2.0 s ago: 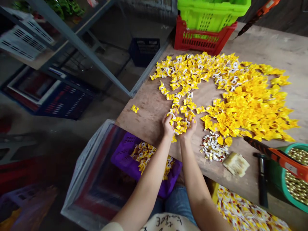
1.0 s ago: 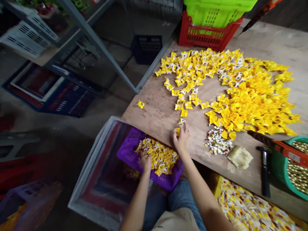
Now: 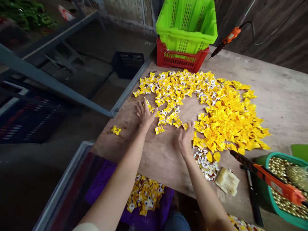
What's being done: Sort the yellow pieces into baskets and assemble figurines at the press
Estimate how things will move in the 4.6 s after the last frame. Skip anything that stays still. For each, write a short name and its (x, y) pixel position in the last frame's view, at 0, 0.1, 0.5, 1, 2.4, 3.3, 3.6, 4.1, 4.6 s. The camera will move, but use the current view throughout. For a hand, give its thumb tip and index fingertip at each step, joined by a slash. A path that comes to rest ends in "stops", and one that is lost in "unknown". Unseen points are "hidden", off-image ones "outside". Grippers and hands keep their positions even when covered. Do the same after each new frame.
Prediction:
handful of yellow and white pieces: (166, 89) (166, 89) (165, 90) (169, 94) (137, 199) hidden hidden hidden hidden
handful of yellow and white pieces: hidden hidden hidden hidden (169, 119) (168, 112) (167, 123) (125, 195) hidden
left hand: (158, 110)/(147, 101) (157, 106)/(144, 98) (149, 87)/(140, 78) (170, 90)/(168, 85) (131, 194)/(132, 189) unknown
right hand: (183, 131)/(186, 123) (175, 121)/(179, 115) (182, 87)/(188, 82) (172, 89)/(173, 87) (139, 198)/(136, 190) (172, 111)/(172, 108) (174, 121)/(171, 115) (124, 196)/(124, 188) (171, 139)/(173, 131)

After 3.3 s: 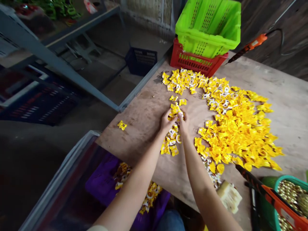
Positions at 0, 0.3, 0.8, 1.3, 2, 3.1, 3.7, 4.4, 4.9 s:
handful of yellow and white pieces: (176, 114) (174, 125) (123, 188) hidden hidden hidden hidden hidden hidden
handful of yellow and white pieces: (171, 141) (171, 141) (171, 141) (171, 142) (125, 185) hidden hidden hidden hidden
handful of yellow and white pieces: (183, 81) (183, 81) (183, 81) (183, 81) (183, 81) (184, 79) (181, 88) (127, 180) (135, 189)
right hand: (180, 113)/(180, 109) (182, 124)/(179, 117) (122, 190)/(123, 182) (176, 142)/(178, 134) (127, 185)/(123, 179) (192, 75)/(197, 73) (185, 86)/(185, 86) (132, 188)/(135, 178) (147, 189)/(144, 188)

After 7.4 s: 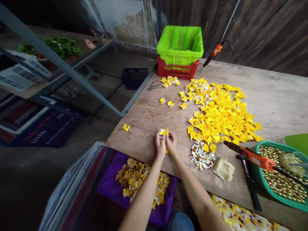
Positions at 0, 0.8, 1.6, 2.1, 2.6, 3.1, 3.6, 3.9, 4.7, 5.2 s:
handful of yellow and white pieces: hidden hidden (174, 84) (174, 84) (177, 87) (178, 85) (158, 107) (131, 177) hidden hidden
handful of yellow and white pieces: hidden hidden hidden hidden hidden hidden hidden (162, 150) (163, 143) (141, 186)
left hand: (163, 135)/(161, 130) (141, 155)/(136, 152) (174, 107)/(168, 98) (169, 85)/(166, 79) (167, 92)/(163, 87) (180, 90)/(178, 89) (166, 113)/(164, 107) (135, 178)/(134, 166) (166, 139)/(166, 135) (139, 182)/(140, 177)
right hand: (165, 136)/(165, 134) (185, 114)/(183, 113) unknown

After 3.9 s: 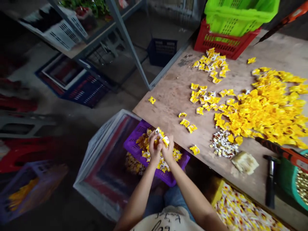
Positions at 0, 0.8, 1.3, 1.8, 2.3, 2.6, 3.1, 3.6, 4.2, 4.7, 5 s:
handful of yellow and white pieces: (188, 125) (190, 120) (164, 150) hidden hidden hidden hidden hidden hidden hidden hidden
handful of yellow and white pieces: (204, 99) (204, 99) (204, 99) (202, 93) (208, 92) (207, 95) (159, 143) (162, 149) hidden hidden hidden
left hand: (161, 142)/(159, 133) (191, 118)/(192, 114) (160, 147)/(160, 144) (195, 93)/(189, 85) (210, 88)/(209, 84) (210, 90)/(207, 86) (155, 139)/(152, 134) (152, 140)/(151, 136) (198, 118)/(200, 109) (198, 114)/(195, 106) (198, 116)/(196, 106)
right hand: (161, 138)/(162, 136) (193, 121)/(193, 117) (168, 149)/(164, 145) (211, 98)/(216, 94) (212, 91)/(213, 88) (212, 93)/(212, 89) (160, 139)/(159, 134) (177, 141)/(173, 140) (226, 109)/(224, 107) (219, 90)/(221, 87) (235, 87)/(239, 86)

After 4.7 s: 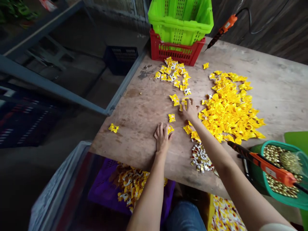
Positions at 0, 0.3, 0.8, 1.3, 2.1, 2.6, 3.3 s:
handful of yellow and white pieces: (176, 110) (176, 110) (176, 110) (174, 108) (170, 113) (122, 187) hidden
left hand: (172, 133)/(167, 125) (173, 134)/(167, 124) (168, 134)/(167, 124) (169, 116)/(161, 106) (169, 109)/(170, 106) (119, 188)/(120, 181) (149, 120)/(142, 112)
right hand: (186, 103)/(187, 98) (199, 97)/(203, 95) (181, 96)/(180, 92) (185, 102)/(185, 99) (174, 111)/(173, 106) (124, 187)/(119, 184) (182, 94)/(184, 90)

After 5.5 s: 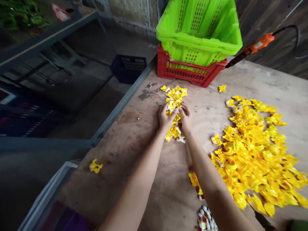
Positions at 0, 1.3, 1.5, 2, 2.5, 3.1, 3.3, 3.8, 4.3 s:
handful of yellow and white pieces: (175, 110) outside hidden hidden hidden hidden hidden hidden hidden
handful of yellow and white pieces: (174, 132) (174, 132) (174, 132) (177, 136) (156, 184) outside hidden hidden hidden
handful of yellow and white pieces: (175, 92) (175, 92) (175, 92) (175, 92) (175, 92) (175, 92) (175, 92) (176, 95) (173, 122)
left hand: (177, 109)/(171, 103) outside (120, 225)/(112, 210) (175, 137)/(176, 129) (152, 201)/(153, 188) outside (137, 192)/(131, 180) (172, 141)/(161, 129) (177, 142)/(161, 125)
right hand: (179, 108)/(179, 103) outside (175, 191)/(177, 177) (179, 149)/(183, 141) (157, 199)/(157, 184) outside (156, 156)/(154, 146) (164, 95)/(168, 88) (186, 109)/(188, 100)

